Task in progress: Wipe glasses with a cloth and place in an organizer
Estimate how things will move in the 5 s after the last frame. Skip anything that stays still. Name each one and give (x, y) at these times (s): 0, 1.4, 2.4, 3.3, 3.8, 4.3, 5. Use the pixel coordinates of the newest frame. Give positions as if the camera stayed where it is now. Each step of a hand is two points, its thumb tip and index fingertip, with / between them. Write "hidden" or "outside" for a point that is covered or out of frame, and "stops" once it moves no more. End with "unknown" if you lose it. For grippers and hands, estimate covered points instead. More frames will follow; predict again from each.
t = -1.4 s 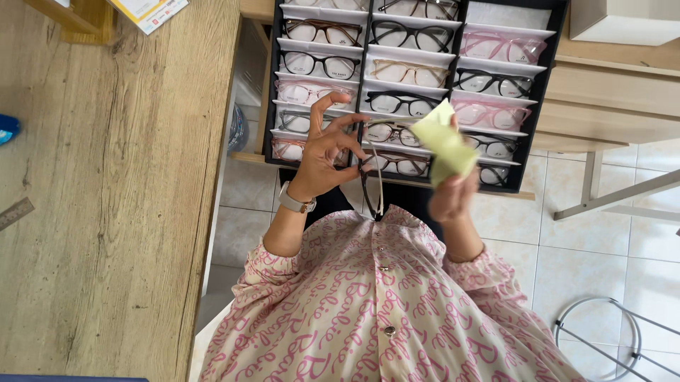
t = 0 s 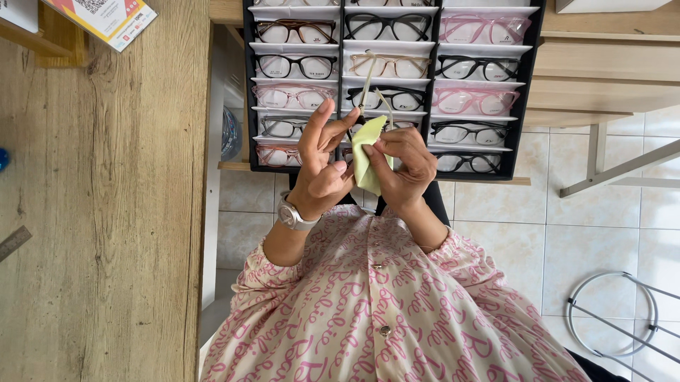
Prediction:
black-framed glasses with pale arms: (363, 133) (326, 162) (369, 159) (401, 164) (369, 147) (358, 149) (341, 138)
light green cleaning cloth: (369, 154) (407, 129) (410, 132) (419, 150) (385, 173) (374, 171) (373, 181)
left hand: (364, 170)/(356, 125) (333, 158)/(320, 156) (374, 166)/(358, 165) (387, 175)/(397, 185) (367, 160)/(381, 154) (355, 159)/(365, 148) (343, 155)/(352, 140)
right hand: (362, 144)/(371, 142) (424, 117)/(403, 108) (403, 159)/(408, 131) (424, 140)/(434, 119) (376, 159)/(389, 126) (367, 170)/(389, 165) (371, 177)/(394, 185)

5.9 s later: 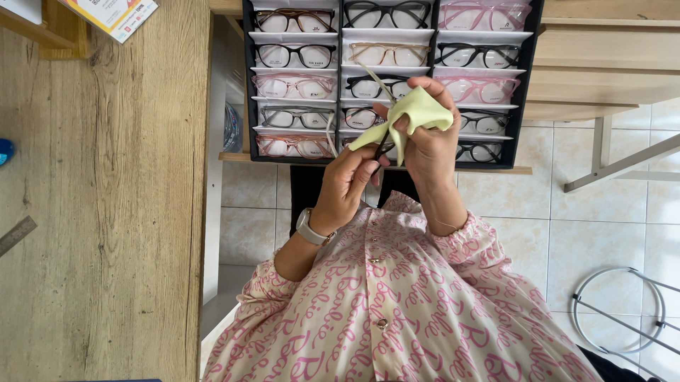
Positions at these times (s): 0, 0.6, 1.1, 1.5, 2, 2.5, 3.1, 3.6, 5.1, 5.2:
black-framed glasses with pale arms: (381, 149) (384, 149) (392, 148) (426, 88) outside outside outside outside (478, 96) (478, 96)
light green cleaning cloth: (409, 117) (438, 119) (435, 139) (469, 128) (455, 131) (462, 128) (473, 116) (482, 117) (476, 219) (475, 219)
black eyeglass organizer tray: (388, 62) (388, 62) (388, 62) (388, 62) (388, 62) (388, 62) (376, 58) (383, 55) (380, 162) (381, 161)
left hand: (371, 162)/(386, 163) (388, 160)/(377, 159) (394, 161)/(382, 155) (411, 106)/(401, 104) outside outside (238, 112)/(240, 106) (241, 88)/(247, 83) (269, 38)/(266, 57) (269, 39)/(280, 64)
right hand: (391, 118)/(411, 82) (441, 115)/(437, 100) (436, 145)/(426, 137) (496, 129)/(482, 102) (483, 132)/(458, 113) (472, 143)/(456, 118) (499, 111)/(542, 56) (502, 101)/(509, 89) (500, 206)/(515, 178) (501, 204)/(516, 177)

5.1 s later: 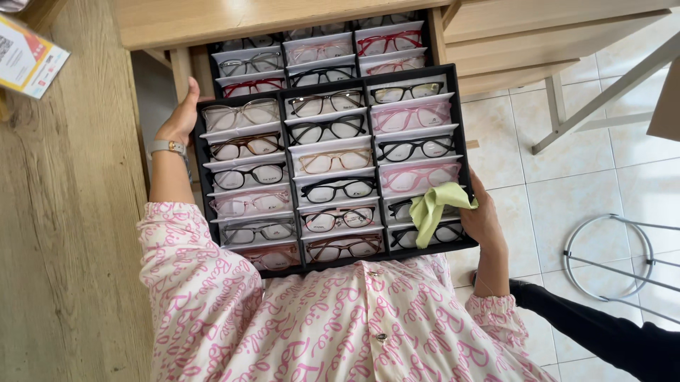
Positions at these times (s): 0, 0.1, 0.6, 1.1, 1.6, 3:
black-framed glasses with pale arms: (407, 92) (406, 92) (412, 90) (408, 89) (378, 46) hidden
light green cleaning cloth: (437, 209) (436, 209) (441, 210) (435, 207) (418, 152) (410, 102)
black eyeglass organizer tray: (336, 172) (336, 171) (339, 172) (335, 170) (315, 137) (307, 102)
left hand: (190, 76)/(198, 93) (189, 78)/(213, 98) (198, 90)/(192, 112) (192, 93)/(202, 97) (164, 72)/(159, 82) (176, 59)/(164, 49)
right hand: (455, 192)/(464, 162) (456, 190)/(465, 160) (458, 190)/(467, 158) (457, 188)/(458, 153) (437, 134)/(426, 103) (437, 93)/(428, 57)

